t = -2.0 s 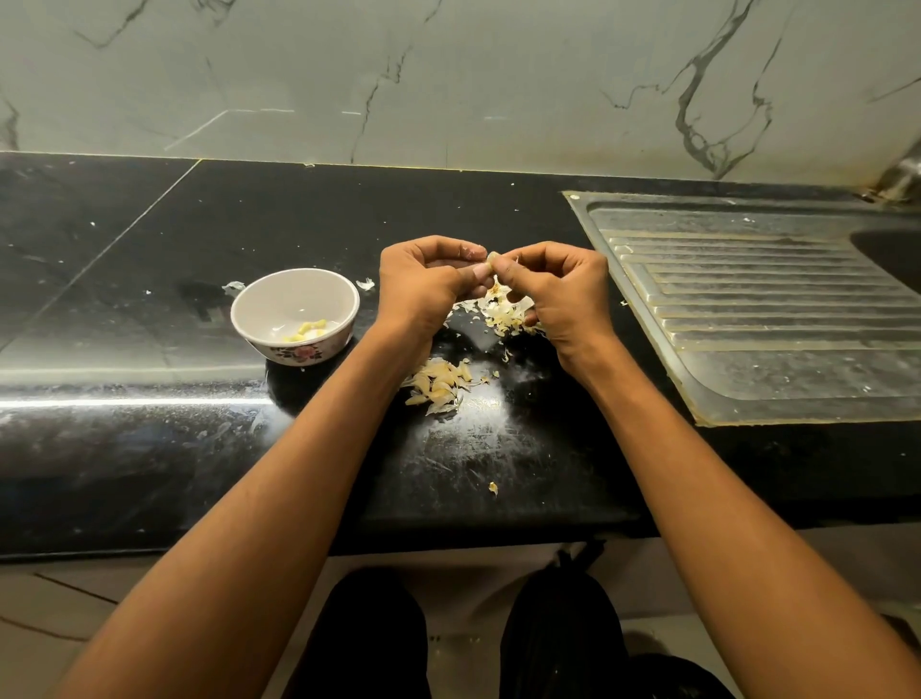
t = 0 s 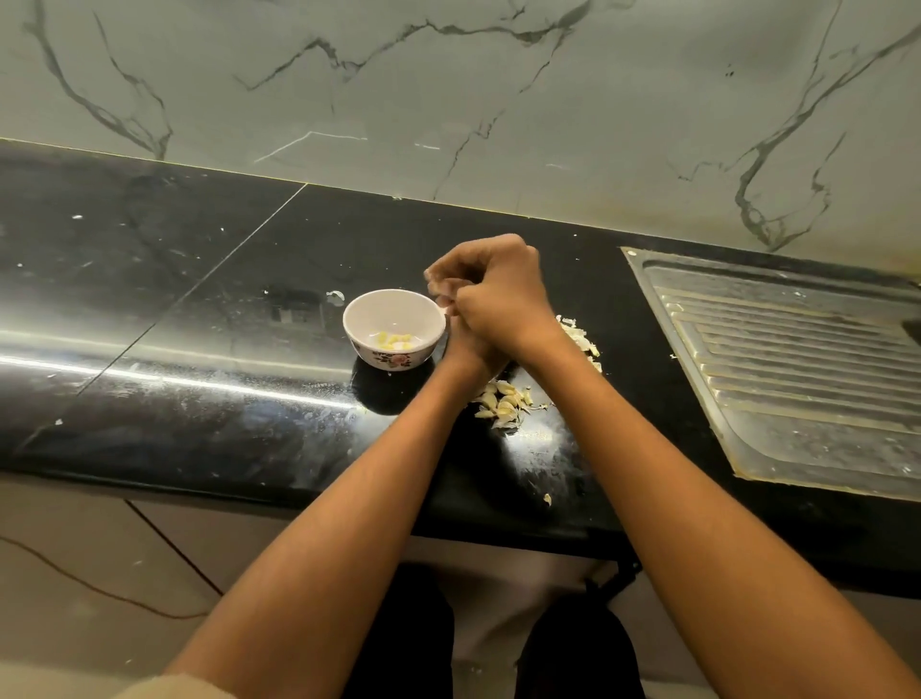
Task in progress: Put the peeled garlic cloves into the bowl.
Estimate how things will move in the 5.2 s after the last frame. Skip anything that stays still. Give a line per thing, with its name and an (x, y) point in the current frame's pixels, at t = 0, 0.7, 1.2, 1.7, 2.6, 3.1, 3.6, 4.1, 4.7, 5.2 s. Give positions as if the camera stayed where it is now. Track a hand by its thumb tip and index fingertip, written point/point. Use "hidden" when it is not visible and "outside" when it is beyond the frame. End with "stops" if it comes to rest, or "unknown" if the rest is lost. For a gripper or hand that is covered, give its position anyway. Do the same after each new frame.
small garlic clove: hidden hidden hidden (506, 364) (513, 362) (517, 368) (510, 364) (508, 377) (554, 317) (552, 309)
left hand: (459, 300)/(514, 317) (536, 290)/(553, 291) (504, 330)/(521, 324) (490, 340)/(507, 337) (501, 362)/(506, 366) (506, 363)/(511, 371) (504, 363)/(507, 377) (503, 378)/(512, 374) (545, 320)/(551, 312) (548, 314)/(549, 313)
right hand: (449, 288)/(431, 274) (564, 357)/(540, 324) (504, 391)/(490, 368) (507, 372)/(507, 374) (516, 374)/(516, 374) (519, 378)/(514, 382) (527, 364)/(532, 379) (535, 357)/(548, 354) (554, 323)/(561, 320) (551, 317)/(559, 320)

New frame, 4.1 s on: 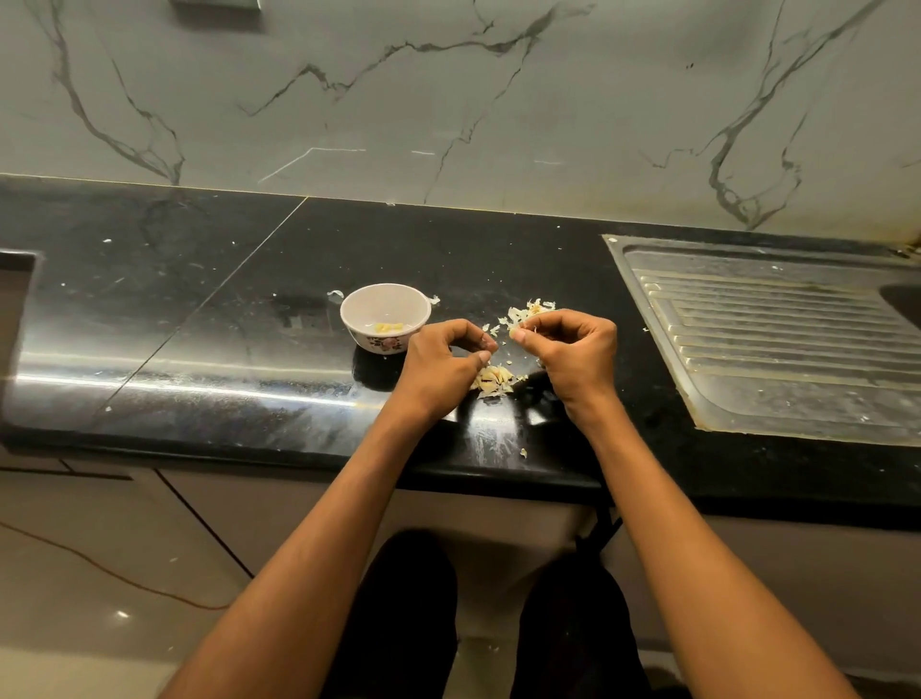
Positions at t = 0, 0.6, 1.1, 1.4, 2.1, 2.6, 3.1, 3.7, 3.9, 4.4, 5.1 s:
small garlic clove: (489, 353) (530, 299) (528, 292) (521, 299) (522, 301) (531, 304) (533, 300) (544, 299) (537, 299) (542, 316) (541, 332)
left hand: (484, 354)/(492, 349) (521, 302)/(526, 294) (525, 296)/(526, 295) (514, 295)/(518, 293) (515, 304)/(515, 292) (522, 305)/(525, 297) (525, 301)/(523, 289) (536, 305)/(536, 294) (534, 312)/(533, 294) (513, 297)/(517, 292) (515, 304)/(521, 292)
right hand: (512, 334)/(522, 330) (531, 304)/(536, 301) (527, 299)/(535, 301) (526, 306)/(527, 305) (526, 302)/(527, 302) (530, 308)/(531, 307) (531, 304)/(531, 306) (540, 302)/(539, 300) (538, 302)/(536, 300) (546, 313)/(549, 323) (547, 332)/(543, 334)

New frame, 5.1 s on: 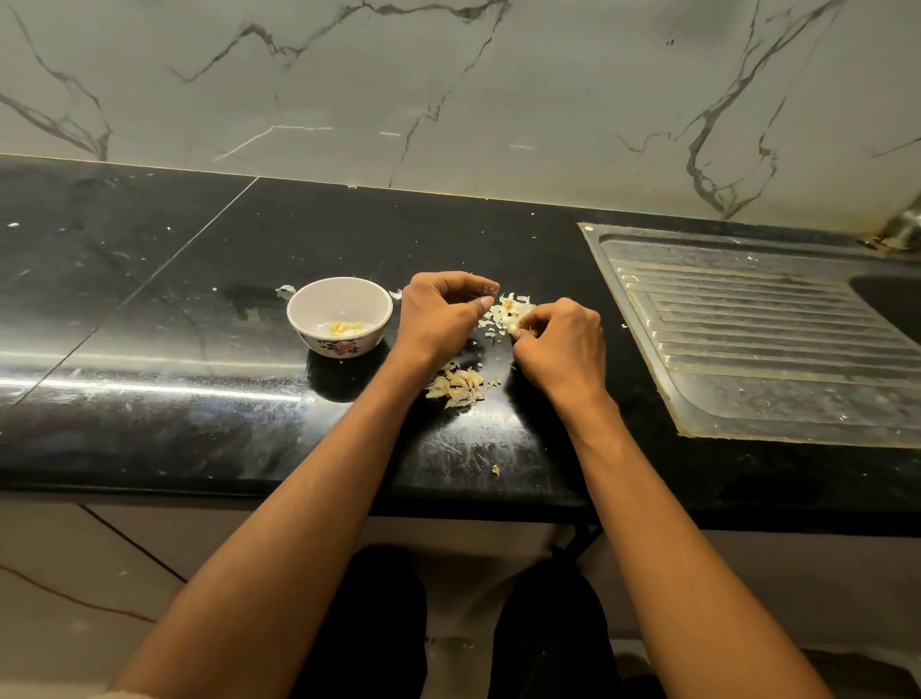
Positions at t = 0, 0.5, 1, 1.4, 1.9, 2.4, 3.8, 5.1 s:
small garlic clove: hidden hidden hidden hidden hidden hidden (444, 396) (504, 298)
right hand: (522, 330)/(517, 332) (482, 349)/(473, 341) (490, 359)/(464, 356) (483, 376)/(466, 358) (485, 373)/(475, 353) (462, 382)/(455, 365) (438, 397)/(452, 383) (506, 294)/(504, 301)

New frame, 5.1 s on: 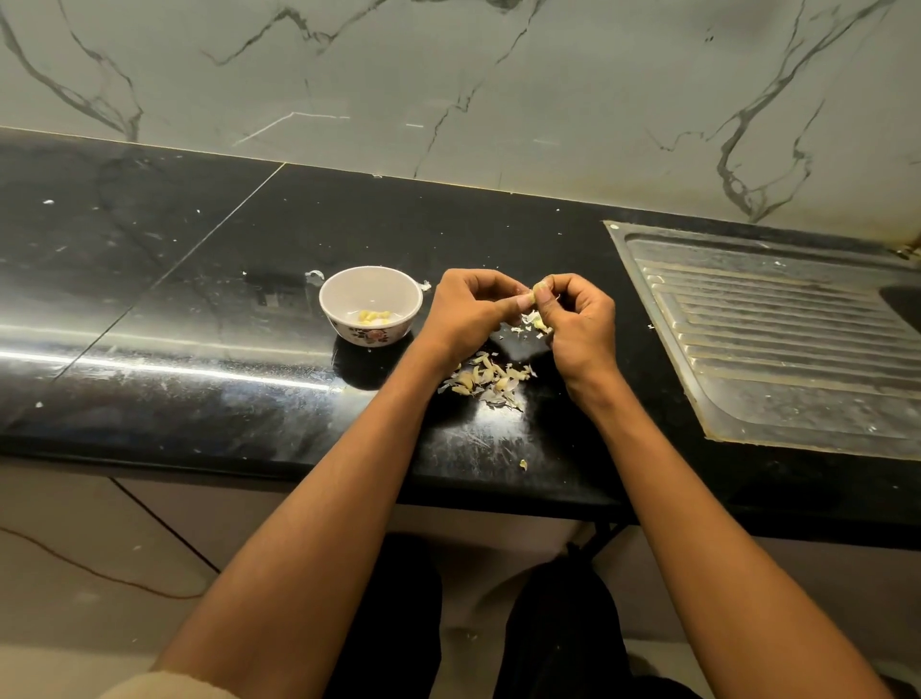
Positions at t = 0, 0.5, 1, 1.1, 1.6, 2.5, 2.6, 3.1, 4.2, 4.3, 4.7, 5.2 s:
right hand: (535, 290)/(534, 296) (529, 296)/(529, 296) (528, 306)/(522, 303) (529, 307)/(523, 302) (537, 313)/(527, 307) (544, 302)/(539, 301) (544, 301)/(539, 301) (546, 297)/(548, 272) (535, 307)/(528, 308) (538, 306)/(530, 305) (542, 295)/(538, 301) (552, 299)/(545, 293)

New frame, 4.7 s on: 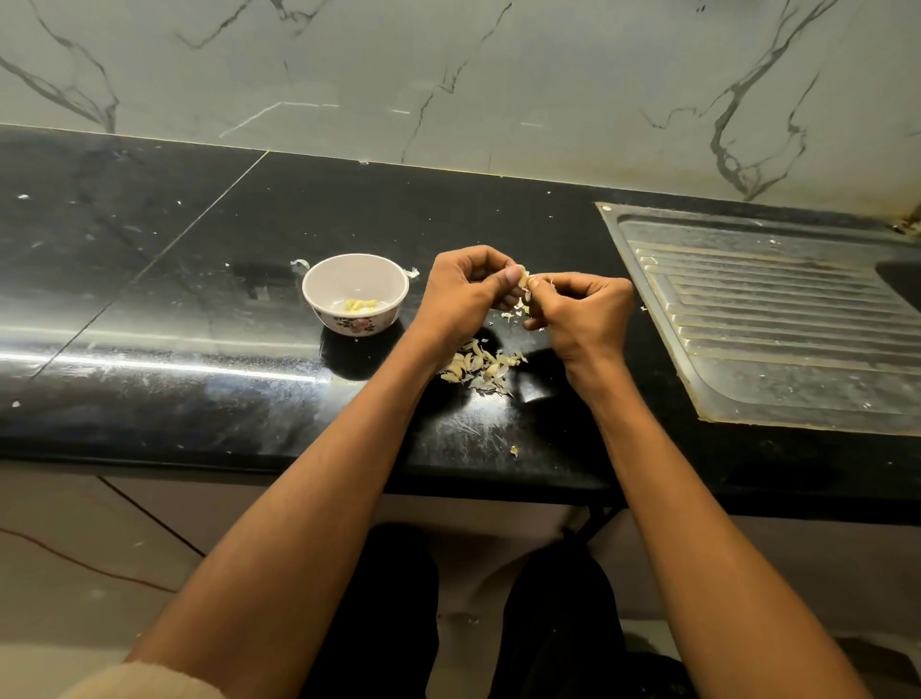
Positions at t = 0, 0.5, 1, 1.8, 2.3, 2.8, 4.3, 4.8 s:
left hand: (514, 276)/(517, 281) (512, 280)/(512, 278) (512, 279)/(517, 270) (516, 295)/(520, 282) (517, 286)/(520, 272) (516, 274)/(522, 267) stops
right hand: (531, 279)/(527, 284) (542, 283)/(535, 277) (531, 293)/(532, 274) (529, 295)/(522, 293) (526, 291)/(522, 290) (530, 290)/(522, 289) (545, 273)/(537, 268) (529, 280)/(524, 277)

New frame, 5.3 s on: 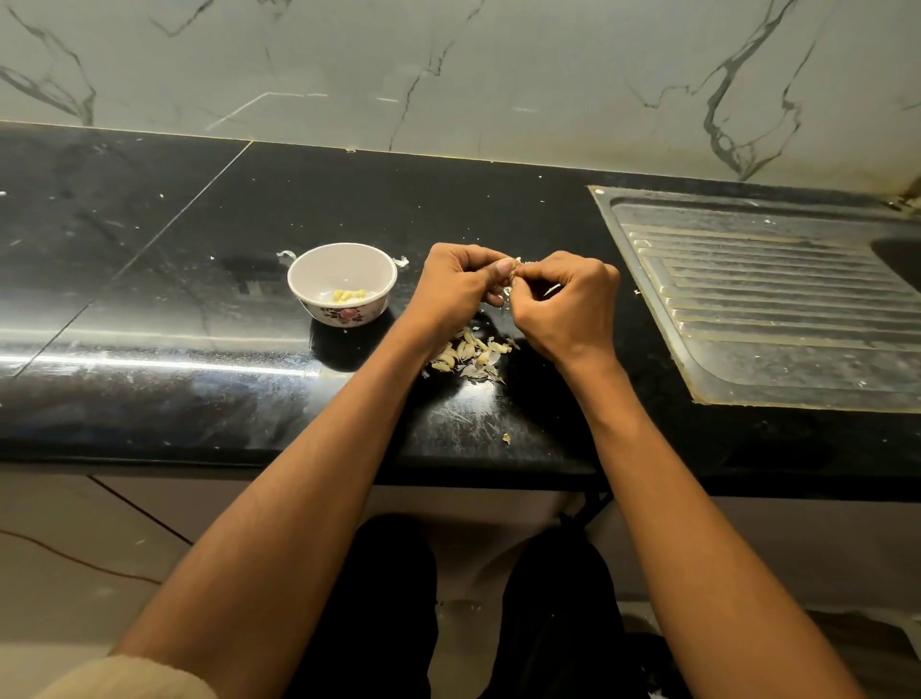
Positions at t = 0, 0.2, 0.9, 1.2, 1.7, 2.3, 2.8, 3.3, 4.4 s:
right hand: (515, 275)/(511, 269) (516, 275)/(511, 271) (522, 262)/(518, 271) (520, 265)/(515, 278) (517, 267)/(516, 273) (510, 280)/(511, 291) (513, 270)/(508, 275) (518, 269)/(512, 279) (524, 273)/(518, 271)

